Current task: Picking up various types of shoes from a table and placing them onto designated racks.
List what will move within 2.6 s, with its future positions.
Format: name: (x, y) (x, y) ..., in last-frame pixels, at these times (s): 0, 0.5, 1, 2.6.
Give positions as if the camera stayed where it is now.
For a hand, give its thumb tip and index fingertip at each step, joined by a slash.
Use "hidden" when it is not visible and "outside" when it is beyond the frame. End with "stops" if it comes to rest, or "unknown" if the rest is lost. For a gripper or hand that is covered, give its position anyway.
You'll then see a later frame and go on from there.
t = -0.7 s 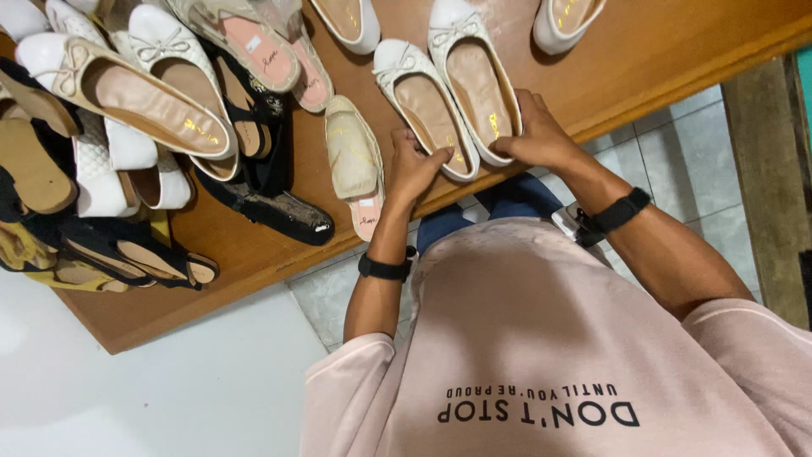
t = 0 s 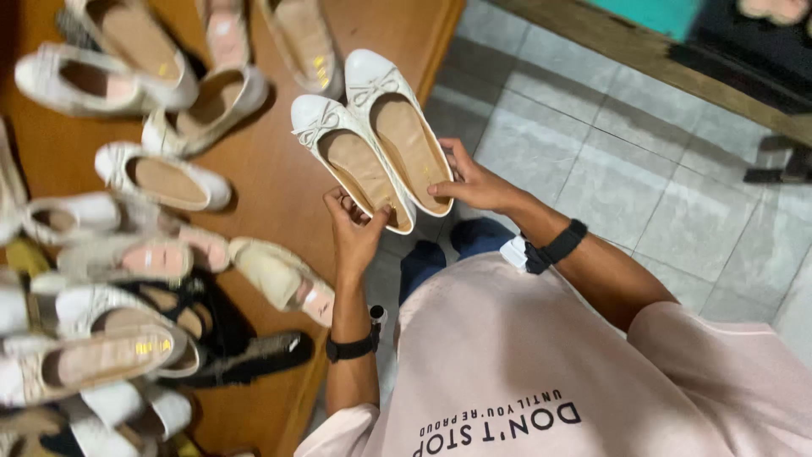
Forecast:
white ballet flat with bow: (351, 163) (588, 109) outside hidden
white ballet flat with bow: (398, 129) (647, 110) outside hidden
left hand: (386, 207)/(353, 189) (587, 179)/(560, 139) outside unknown
right hand: (431, 190)/(433, 141) (638, 197)/(660, 139) outside unknown

